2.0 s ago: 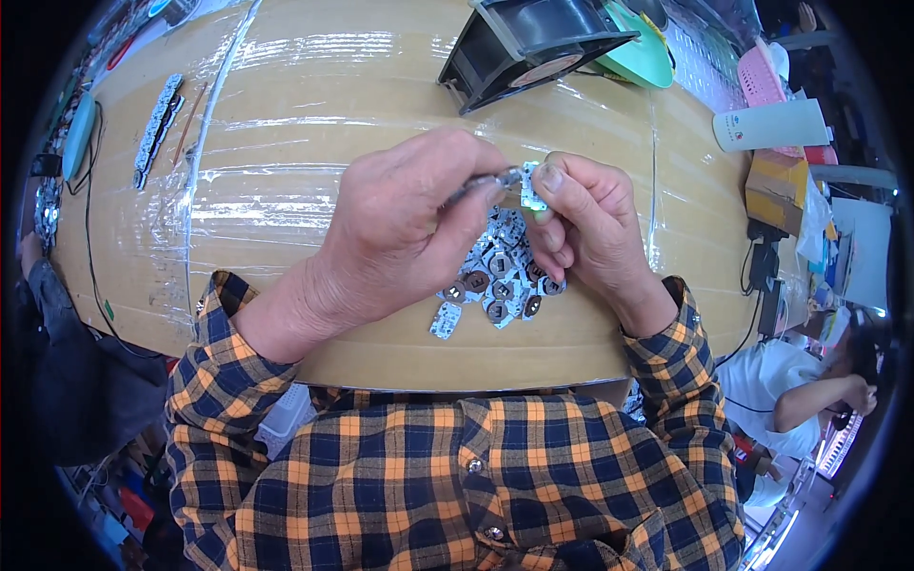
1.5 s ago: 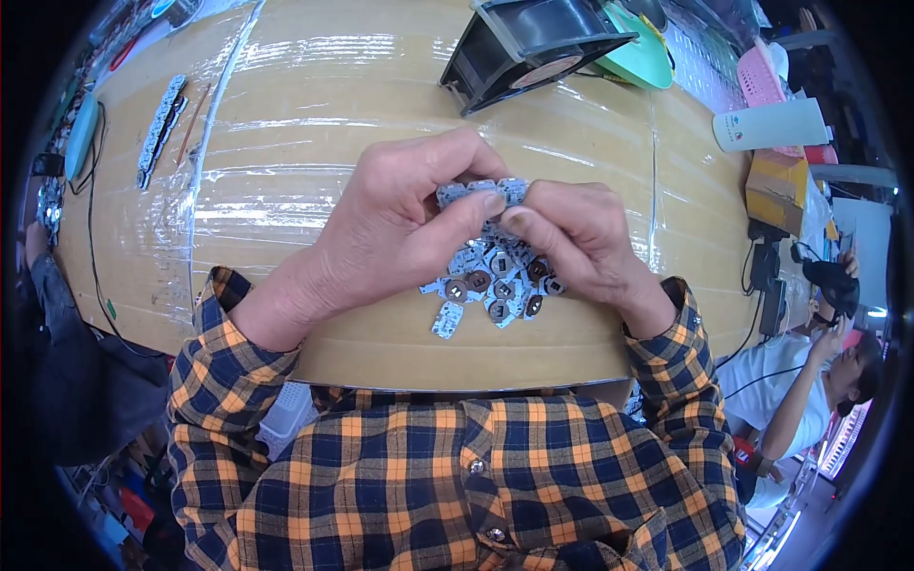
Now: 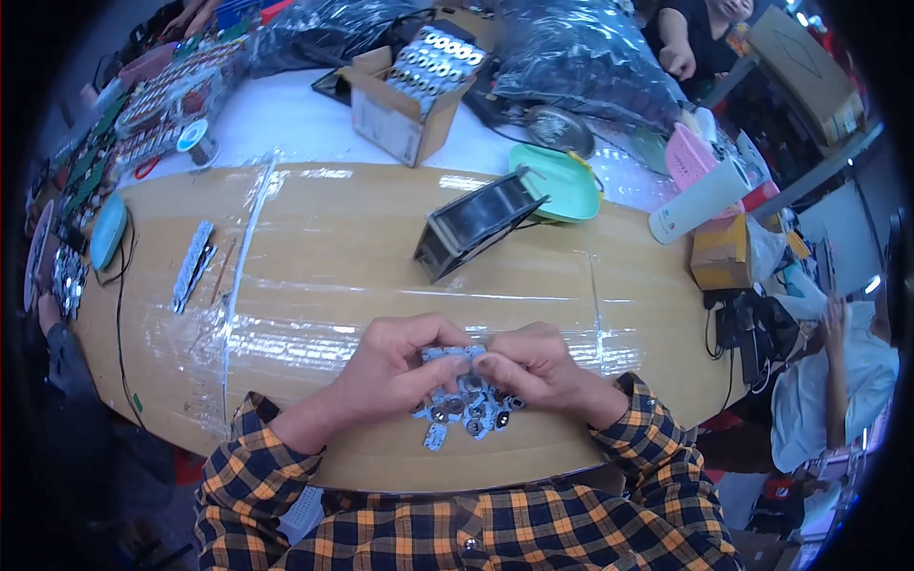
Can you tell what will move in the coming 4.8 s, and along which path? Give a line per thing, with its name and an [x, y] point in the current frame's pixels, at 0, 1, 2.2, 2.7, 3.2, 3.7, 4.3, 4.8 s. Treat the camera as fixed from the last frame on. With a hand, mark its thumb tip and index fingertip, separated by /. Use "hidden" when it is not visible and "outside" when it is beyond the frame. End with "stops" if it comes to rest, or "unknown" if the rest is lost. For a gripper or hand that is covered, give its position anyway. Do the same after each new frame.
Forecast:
green plastic dish: [557, 183] [572, 169] [532, 187] [534, 189] [561, 188] [678, 91] [669, 89] hidden
short white circuit board strip: [454, 357] [456, 318] [457, 321] [452, 320] [453, 319] [451, 323] [475, 292] [509, 279]
left hand: [462, 366]/[468, 354] [554, 218]/[550, 208] [514, 185]/[515, 173] [534, 252]/[536, 240] [595, 190]/[592, 180] [664, 82]/[667, 79] [693, 31]/[692, 31] [665, 65]/[664, 63]
right hand: [485, 355]/[498, 372] [474, 302]/[486, 338] [475, 303]/[481, 338] [470, 307]/[478, 340] [468, 304]/[473, 336] [467, 307]/[475, 339] [483, 291]/[485, 324] [484, 295]/[487, 325]

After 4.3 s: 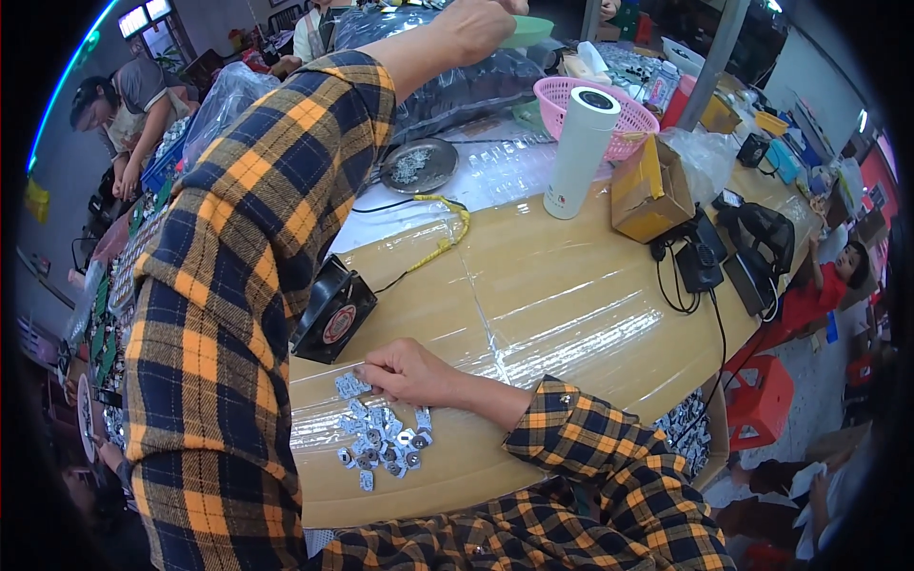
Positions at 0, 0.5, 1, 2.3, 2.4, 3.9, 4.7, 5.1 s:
short white circuit board strip: [353, 384] [392, 350] [346, 411] stops
small white circuit board: hidden hidden hidden [379, 403] [379, 402] [381, 414] [386, 423] hidden
left hand: outside [487, 15]/[486, 14] [455, 320]/[462, 302] [348, 428]/[349, 412] [348, 428]/[347, 412] [346, 422]/[341, 420] [357, 427]/[357, 416] [353, 424]/[353, 416]
right hand: [354, 384]/[378, 401] [363, 382]/[385, 399] [349, 401]/[372, 415] [377, 389]/[396, 416] [377, 389]/[395, 415] [378, 404]/[397, 424] [378, 407]/[397, 420] [377, 398]/[390, 415]

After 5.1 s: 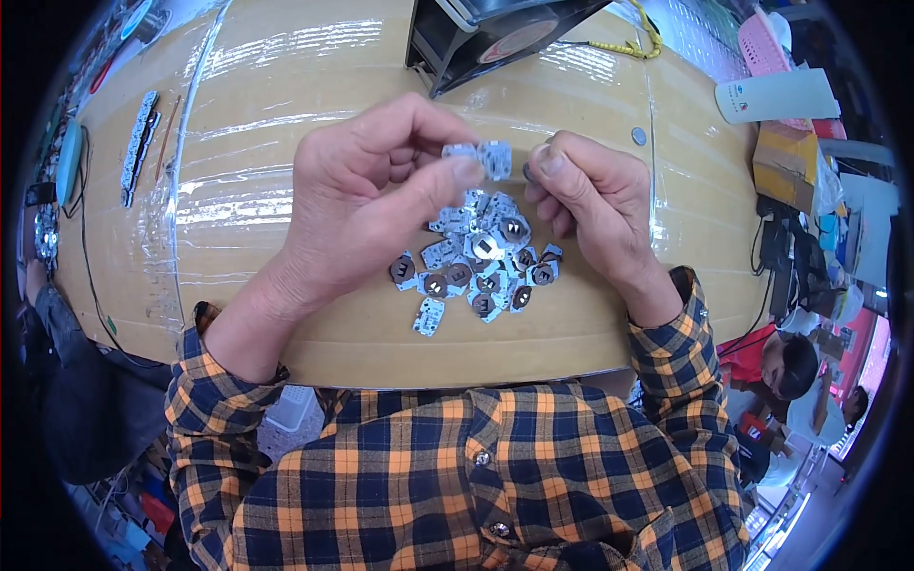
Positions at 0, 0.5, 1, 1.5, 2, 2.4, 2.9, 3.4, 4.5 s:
short white circuit board strip: [478, 158] [491, 180] [490, 171] [492, 180] [495, 176] [492, 189] [494, 178] [513, 211] hidden
small white circuit board: hidden hidden [532, 174] [524, 183] [528, 181] [523, 189] [520, 210] hidden hidden
left hand: [475, 178]/[479, 164] [485, 184]/[488, 174] [489, 180]/[504, 162] [476, 189]/[501, 158] [478, 189]/[480, 152] [478, 198]/[492, 174] [488, 189]/[489, 164] [500, 195]/[506, 183] [289, 63]/[268, 59]
right hand: [545, 152]/[532, 191] [538, 171]/[528, 203] [556, 144]/[544, 211] [543, 158]/[536, 221] [545, 154]/[540, 214] [539, 156]/[535, 219] [542, 165]/[529, 204] [539, 177]/[528, 241] [578, 135]/[570, 174]

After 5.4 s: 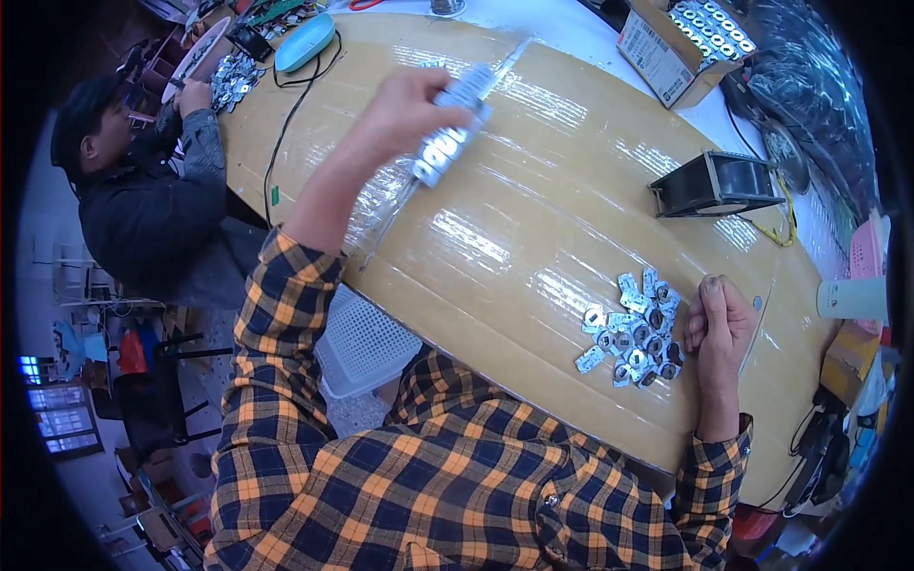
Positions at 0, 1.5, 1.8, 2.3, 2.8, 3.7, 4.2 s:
long white circuit board strip: [457, 114] [537, 172] stops
circuit board strip with round battery holders: [441, 151] [496, 198] stops
left hand: [465, 115]/[458, 101] [690, 259]/[688, 250] [686, 260]/[688, 249] [684, 283]/[682, 269] [690, 272]/[689, 277] [681, 284]/[694, 270] [682, 280]/[692, 266]
right hand: [713, 279]/[699, 310] [723, 300]/[700, 317] [720, 296]/[698, 313] [711, 288]/[693, 307] stops

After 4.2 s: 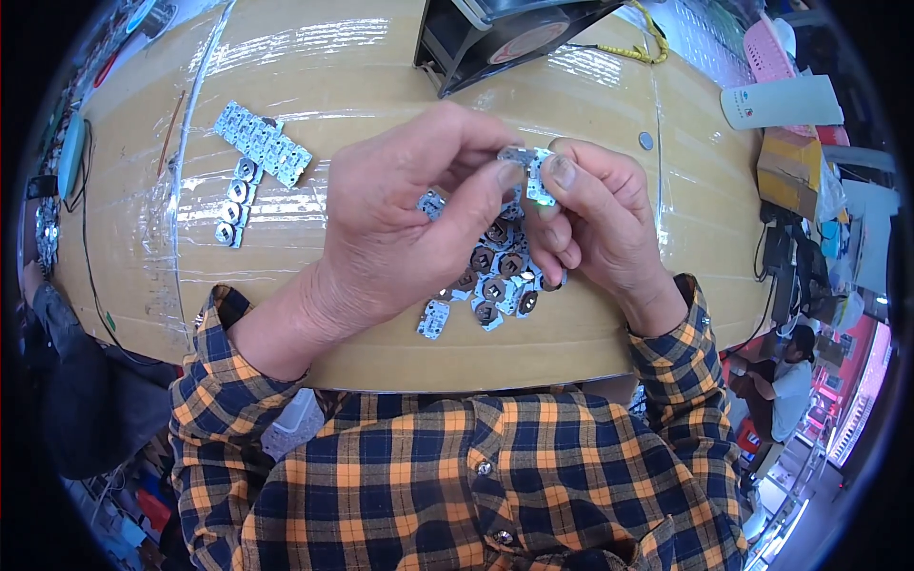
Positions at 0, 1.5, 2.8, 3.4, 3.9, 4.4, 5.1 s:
two-piece white circuit board strip: [516, 158] [528, 160] [543, 175] hidden hidden hidden hidden
long white circuit board strip: [263, 144] [263, 144] [263, 144] [263, 144] [269, 136] [283, 159] [312, 214]
left hand: [501, 171]/[508, 146] [519, 175]/[521, 161] [515, 205]/[510, 177] [269, 110]/[227, 139] [303, 135]/[252, 140] [304, 165]/[279, 163] [327, 217]/[323, 207]
right hand: [561, 155]/[557, 208] [560, 154]/[543, 198] [566, 151]/[559, 203] [570, 136]/[566, 179] [562, 153]/[564, 198] [546, 142]/[552, 189] [532, 145]/[534, 187]

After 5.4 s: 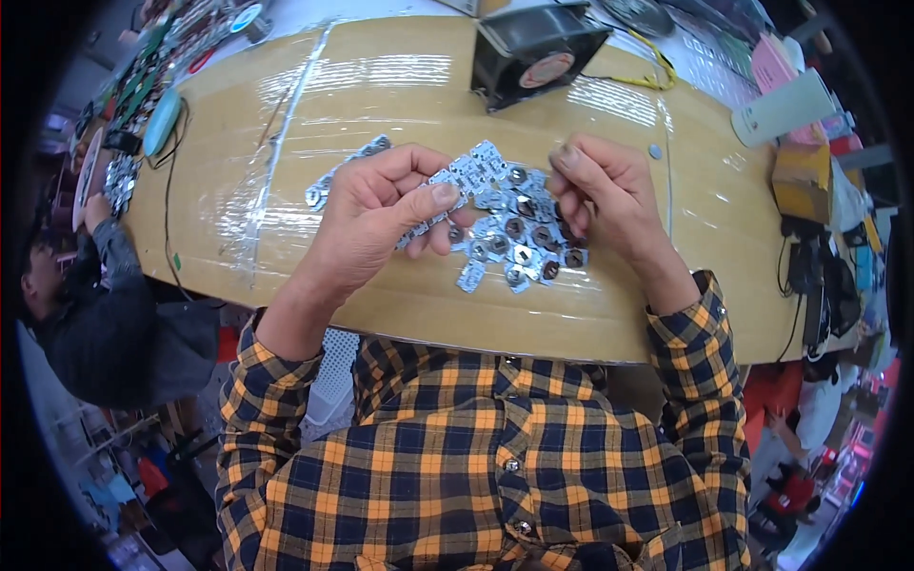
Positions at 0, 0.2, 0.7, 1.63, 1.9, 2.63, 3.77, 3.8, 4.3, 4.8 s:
long white circuit board strip: [451, 188] [494, 190] [504, 166] [527, 148] [527, 153] [536, 160] [524, 186] stops
left hand: [453, 186]/[461, 181] [492, 193]/[495, 191] [533, 162]/[537, 172] [517, 168]/[523, 153] [519, 171]/[520, 162] [534, 163]/[535, 147] [537, 190]/[539, 197] stops
right hand: [563, 149]/[560, 190] [556, 158]/[552, 197] [592, 139]/[580, 188] [566, 152]/[564, 187] [571, 154]/[572, 194] [577, 187]/[590, 224] [573, 180]/[578, 216] stops

